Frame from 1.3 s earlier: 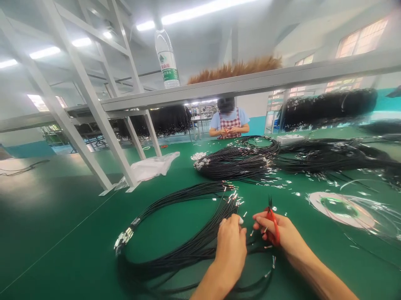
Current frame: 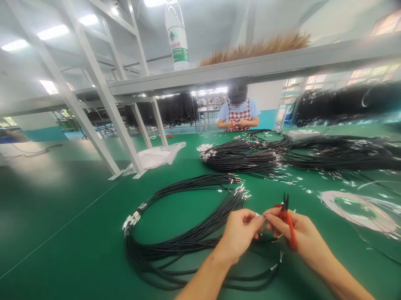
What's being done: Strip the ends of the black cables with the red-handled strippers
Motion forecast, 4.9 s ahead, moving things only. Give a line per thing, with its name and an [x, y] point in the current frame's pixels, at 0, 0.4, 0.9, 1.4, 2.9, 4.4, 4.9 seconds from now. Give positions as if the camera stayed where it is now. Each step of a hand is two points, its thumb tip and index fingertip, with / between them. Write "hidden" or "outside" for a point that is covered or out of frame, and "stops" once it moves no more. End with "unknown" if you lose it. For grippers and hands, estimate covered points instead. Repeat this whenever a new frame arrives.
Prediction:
red-handled wire strippers: [287, 220] [288, 218] [285, 219] [286, 218] [274, 237] [269, 233] [283, 232]
black cable: [258, 219] [257, 223] [256, 221] [257, 220] [247, 212] [244, 213] [257, 225]
left hand: [265, 215]/[265, 225] [264, 226]/[264, 221] [261, 223]/[264, 227] [261, 221]/[260, 226] [255, 209]/[256, 216] [251, 212]/[244, 223] [262, 224]/[250, 236]
right hand: [266, 215]/[268, 222] [266, 212]/[269, 222] [265, 211]/[266, 222] [264, 211]/[265, 221] [252, 226]/[267, 246] [253, 229]/[270, 241] [264, 226]/[267, 235]

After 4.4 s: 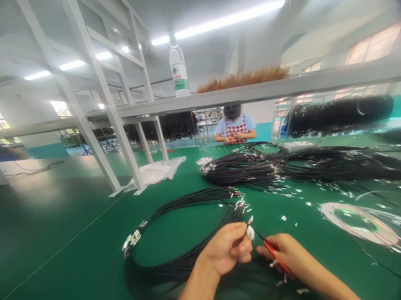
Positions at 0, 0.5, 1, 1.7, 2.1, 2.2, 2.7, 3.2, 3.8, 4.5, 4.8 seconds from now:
red-handled wire strippers: [273, 252] [286, 250] [285, 263] [291, 251] [303, 243] [304, 229] [269, 230] [259, 239] [263, 236] [261, 234] [275, 233]
black cable: [246, 229] [261, 243] [265, 249] [277, 260] [257, 232] [256, 229] [251, 226] [249, 233] stops
left hand: [252, 228]/[246, 240] [264, 241]/[253, 255] [265, 252]/[253, 263] [274, 265]/[269, 274] [261, 239]/[259, 241] [257, 236]/[257, 237] [252, 236]/[248, 224] [250, 228]/[244, 214] [240, 220]/[233, 213] [245, 229]/[240, 221] [246, 232]/[243, 223]
right hand: [257, 248]/[276, 261] [267, 244]/[271, 254] [278, 261]/[287, 269] [274, 253]/[288, 279] [275, 231]/[286, 247] [278, 221]/[287, 231] [251, 226]/[251, 231] [242, 237]/[246, 243] [246, 232]/[249, 239] [247, 231]/[251, 242] [285, 241]/[286, 247]

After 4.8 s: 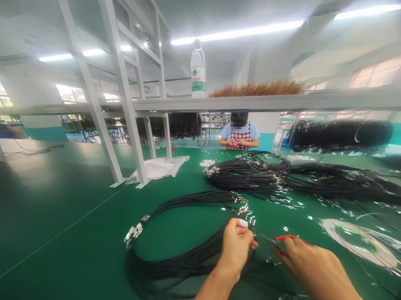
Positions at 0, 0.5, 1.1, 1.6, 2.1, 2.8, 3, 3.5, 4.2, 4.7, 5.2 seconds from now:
red-handled wire strippers: [278, 241] [283, 242] [286, 244] [297, 233] [284, 234] [302, 232] [300, 235] [298, 235] [288, 246] [282, 257] [280, 258]
black cable: [253, 238] [257, 242] [262, 247] [257, 249] [257, 249] hidden hidden hidden hidden hidden hidden
black cable: hidden hidden hidden [245, 224] [250, 228] [270, 235] [268, 233] [266, 233] [257, 229] stops
left hand: [251, 236]/[248, 227] [254, 238]/[250, 230] [256, 242]/[255, 235] [243, 236]/[246, 229] [246, 241]/[254, 229] [269, 235]/[275, 246] [268, 230]/[269, 247] [272, 230]/[267, 243] [261, 226]/[261, 236] [258, 225]/[260, 233] [259, 227]/[262, 236]
right hand: [288, 250]/[289, 255] [303, 248]/[297, 258] [307, 252]/[300, 265] [286, 228]/[299, 248] [270, 225]/[271, 235] [278, 226]/[278, 235] [279, 228]/[277, 236] [274, 227]/[272, 235] [270, 239]/[280, 251] [262, 253]/[283, 269] [262, 254]/[282, 269]

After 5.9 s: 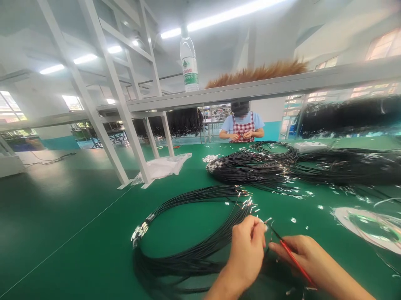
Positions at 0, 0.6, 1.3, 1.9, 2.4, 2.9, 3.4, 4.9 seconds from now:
red-handled wire strippers: [289, 253] [301, 233] [277, 261] [296, 238] [304, 222] [289, 230] [282, 234] [284, 233]
black cable: [263, 225] [271, 234] [259, 254] [274, 242] [257, 221] [265, 232] [263, 236] [261, 232]
left hand: [263, 224]/[266, 236] [278, 234]/[271, 248] [271, 264]/[266, 267] [276, 241]/[276, 251] [254, 222]/[257, 220] [272, 235]/[263, 224] [262, 223]/[252, 211] [263, 224]/[250, 211]
right hand: [266, 245]/[289, 262] [278, 233]/[274, 234] [292, 268]/[292, 276] [275, 236]/[284, 256] [280, 215]/[283, 218] [268, 226]/[271, 237] [260, 232]/[267, 244] [259, 233]/[265, 242]

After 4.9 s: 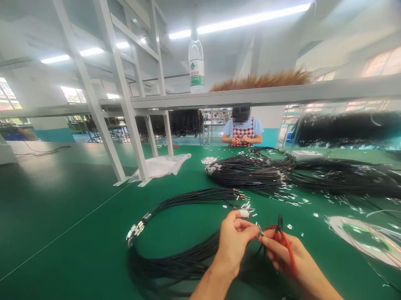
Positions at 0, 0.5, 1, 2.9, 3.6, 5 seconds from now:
red-handled wire strippers: [283, 238] [287, 240] outside hidden [288, 229] [319, 232]
black cable: [260, 236] [263, 238] [297, 295] outside [268, 239] [262, 254]
left hand: [262, 228]/[250, 214] [265, 233]/[256, 220] [315, 297]/[295, 264] outside/[306, 286] [274, 232]/[273, 240] [241, 231]/[249, 220]
right hand: [259, 237]/[264, 246] [266, 234]/[276, 253] outside unknown

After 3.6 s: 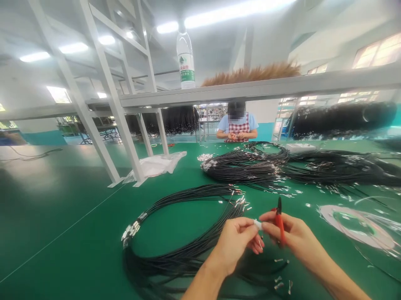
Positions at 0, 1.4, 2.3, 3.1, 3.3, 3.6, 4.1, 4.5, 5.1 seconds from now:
red-handled wire strippers: [279, 221] [309, 222] [297, 225] [294, 233] [293, 231] [281, 238] [280, 248] stops
black cable: [260, 232] [256, 246] hidden hidden hidden hidden hidden hidden hidden
black cable: hidden [237, 218] [266, 226] [263, 230] [262, 229] [253, 223] stops
left hand: [265, 224]/[265, 232] [236, 225]/[244, 214] [262, 230]/[266, 236] [263, 226]/[265, 245] [265, 230]/[269, 244] [256, 221]/[259, 236] [257, 221]/[262, 234] [258, 223]/[261, 234] [259, 222]/[258, 240]
right hand: [263, 221]/[261, 222] [293, 213]/[294, 222] [276, 218]/[276, 229] [273, 230]/[274, 241] [273, 226]/[274, 239] [263, 234]/[276, 251] [259, 245]/[280, 261] stops

